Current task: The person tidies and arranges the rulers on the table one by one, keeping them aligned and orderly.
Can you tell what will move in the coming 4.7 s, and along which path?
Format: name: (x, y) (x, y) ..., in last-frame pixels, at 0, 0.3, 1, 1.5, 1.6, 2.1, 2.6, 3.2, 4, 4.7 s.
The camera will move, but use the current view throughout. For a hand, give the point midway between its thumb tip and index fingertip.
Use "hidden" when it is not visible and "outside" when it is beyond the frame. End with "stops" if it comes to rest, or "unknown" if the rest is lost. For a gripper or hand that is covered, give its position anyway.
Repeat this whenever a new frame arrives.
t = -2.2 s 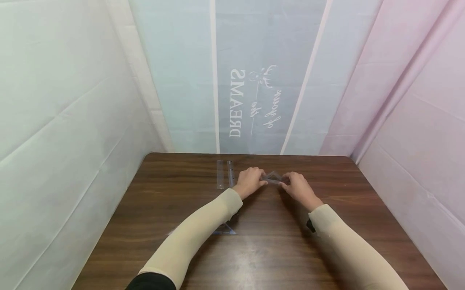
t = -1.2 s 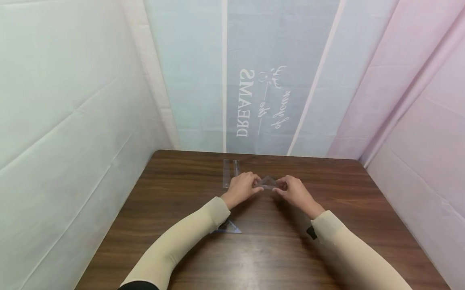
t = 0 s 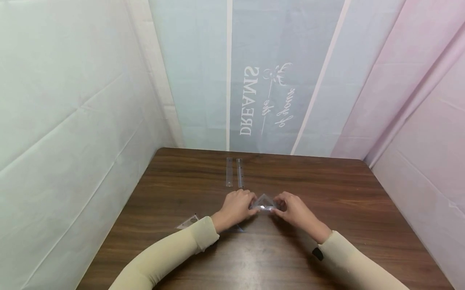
clear triangular set square: (264, 204) (264, 209) (266, 222) (267, 224) (267, 224) (267, 224) (266, 225) (261, 227) stops
left hand: (260, 209) (260, 213) (260, 226) (261, 229) (261, 229) (260, 230) (260, 229) (253, 206) (237, 171) (232, 161)
right hand: (277, 209) (278, 215) (278, 228) (278, 231) (278, 232) (278, 232) (277, 231) (268, 213) (245, 192) (235, 182)

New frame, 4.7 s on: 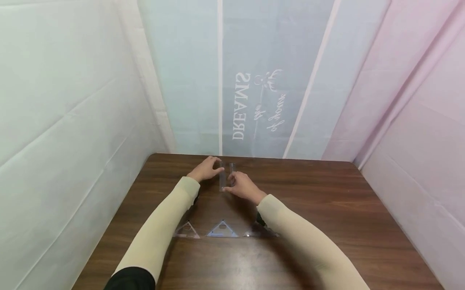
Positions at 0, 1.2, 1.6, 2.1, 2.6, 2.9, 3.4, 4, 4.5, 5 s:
left hand: (225, 166) (225, 166) (225, 166) (224, 165) (221, 164) (220, 163) (217, 160) (216, 159) (220, 159) (229, 162)
right hand: (229, 186) (225, 189) (226, 189) (225, 190) (225, 190) (225, 190) (225, 190) (224, 188) (230, 189) (239, 193)

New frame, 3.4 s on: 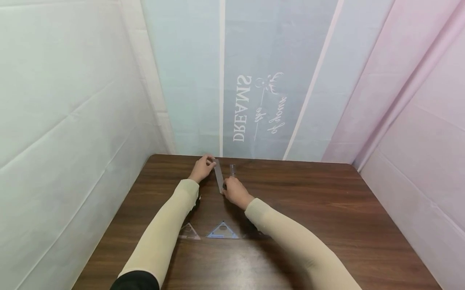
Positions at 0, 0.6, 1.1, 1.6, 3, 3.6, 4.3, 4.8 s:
clear straight ruler: (219, 176) (219, 177) (224, 178) (232, 180) (258, 192) (270, 201) (278, 210) (280, 214)
left hand: (218, 162) (217, 160) (221, 160) (230, 164) (257, 178) (269, 186) (278, 197) (280, 201)
right hand: (225, 191) (225, 190) (231, 190) (239, 195) (266, 208) (278, 217) (287, 228) (289, 232)

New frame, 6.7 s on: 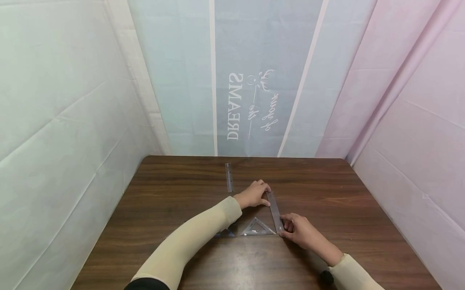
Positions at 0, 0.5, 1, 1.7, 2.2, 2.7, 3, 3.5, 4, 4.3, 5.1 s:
left hand: (275, 200) (275, 199) (273, 197) (249, 180) (235, 171) (228, 168) (229, 167) (229, 166) (230, 168) (230, 168) (226, 167)
right hand: (284, 230) (285, 229) (282, 223) (259, 207) (243, 197) (237, 189) stops

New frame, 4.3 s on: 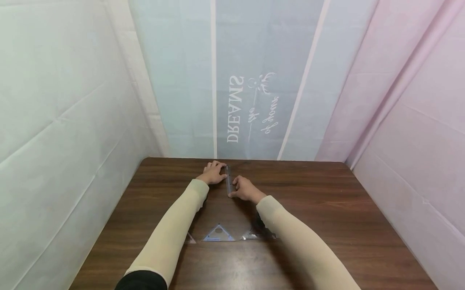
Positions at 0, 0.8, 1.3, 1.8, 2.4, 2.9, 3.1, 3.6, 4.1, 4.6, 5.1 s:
blue-tinted straight ruler: (228, 181) (229, 181) (228, 178) (226, 181) (228, 193) (235, 199) (235, 195) (241, 186) (250, 191) (264, 212) (277, 226)
left hand: (229, 171) (226, 169) (223, 167) (222, 166) (222, 168) (228, 169) (231, 169) (239, 170) (249, 177) (261, 185) (271, 193)
right hand: (234, 191) (234, 191) (232, 189) (232, 190) (232, 192) (238, 194) (240, 194) (248, 197) (259, 203) (270, 213) (280, 221)

